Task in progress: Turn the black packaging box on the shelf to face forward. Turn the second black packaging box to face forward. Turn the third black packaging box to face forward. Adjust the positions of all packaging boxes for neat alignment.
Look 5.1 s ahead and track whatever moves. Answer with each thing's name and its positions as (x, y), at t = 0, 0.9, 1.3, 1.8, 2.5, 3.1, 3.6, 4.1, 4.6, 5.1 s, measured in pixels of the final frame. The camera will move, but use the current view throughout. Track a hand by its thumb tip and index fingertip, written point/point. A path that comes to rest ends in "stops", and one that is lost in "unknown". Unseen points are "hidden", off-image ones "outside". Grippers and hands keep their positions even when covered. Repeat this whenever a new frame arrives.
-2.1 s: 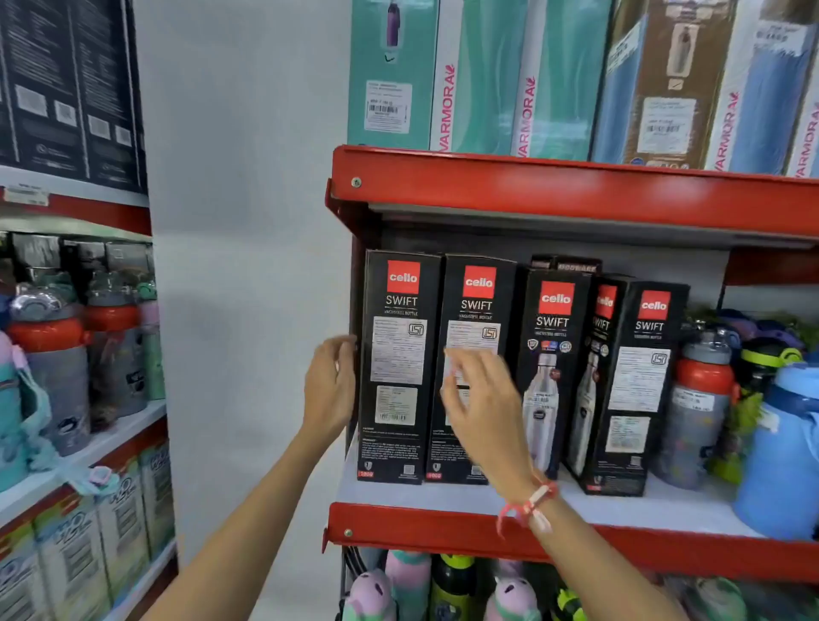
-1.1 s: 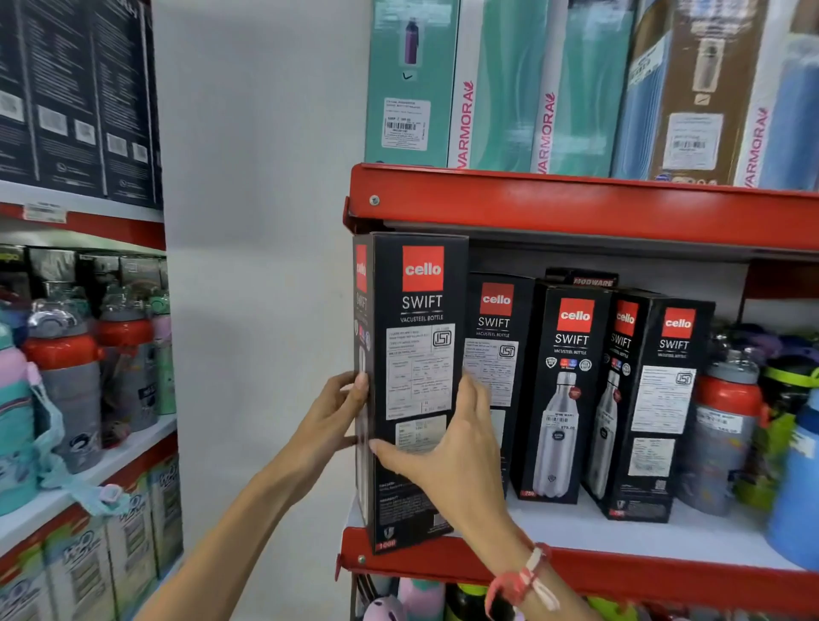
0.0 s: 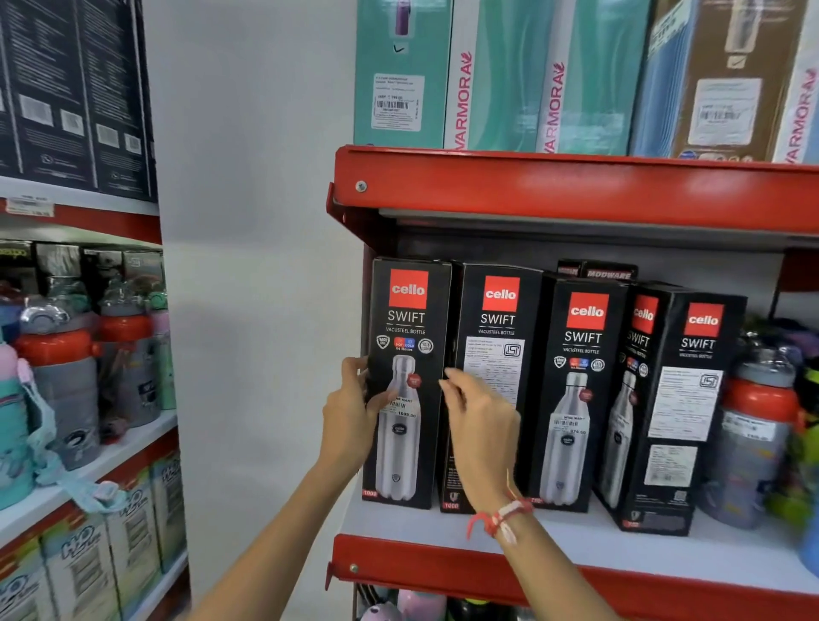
black Cello Swift bottle box: (491, 378) (545, 390) (507, 394) (498, 386) stops
black Cello Swift bottle box: (671, 408) (671, 408) (671, 408) (671, 408) (667, 403) (699, 410) (681, 406) stops
left hand: (391, 388)/(371, 363) (523, 471)/(472, 386) (517, 439)/(480, 381) (497, 418)/(459, 376) (516, 408)/(505, 361) (704, 465)/(658, 406) (677, 444)/(629, 379) (640, 443)/(633, 383) (439, 446)/(437, 426) (379, 445)/(371, 402)
right hand: (439, 384)/(453, 364) (521, 429)/(627, 331) (533, 414)/(555, 327) (515, 396)/(541, 340) (644, 389)/(712, 365) (720, 443)/(751, 386) (714, 423)/(701, 383) (704, 431)/(699, 398) (524, 451)/(509, 438) (407, 470)/(446, 414)

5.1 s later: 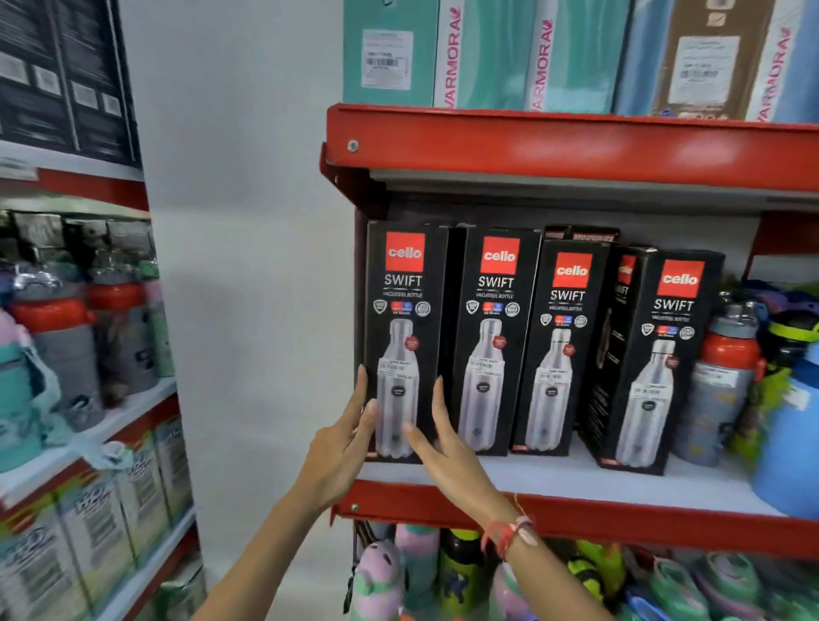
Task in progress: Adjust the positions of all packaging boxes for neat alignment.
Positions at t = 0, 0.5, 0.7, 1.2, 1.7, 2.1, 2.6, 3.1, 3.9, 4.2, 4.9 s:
black Cello Swift bottle box: (490, 341) (490, 341) (490, 341) (490, 344) (503, 356) stops
black Cello Swift bottle box: (559, 347) (559, 347) (559, 347) (559, 347) (559, 347) (559, 347) (559, 347) (562, 347) (603, 371) stops
black Cello Swift bottle box: (655, 360) (655, 360) (655, 360) (655, 360) (655, 360) (655, 360) (655, 360) (655, 360) (655, 360) (655, 360) (686, 376)
left hand: (375, 398)/(366, 360) (359, 444)/(356, 396) (373, 443)/(367, 405) (494, 412)/(447, 391) (489, 456)/(454, 409) (480, 470)/(454, 420) (631, 447)/(610, 417) (567, 418)/(521, 396) (555, 462)/(554, 437) (653, 462)/(650, 436) (699, 452)/(639, 433)
right hand: (401, 420)/(437, 370) (416, 468)/(444, 406) (458, 449)/(463, 412) (510, 444)/(516, 407) (530, 484)/(528, 436) (535, 500)/(532, 450) (659, 441)/(684, 409) (581, 416)/(584, 388) (649, 465)/(635, 434) (705, 441)/(676, 420) (729, 459)/(732, 417)

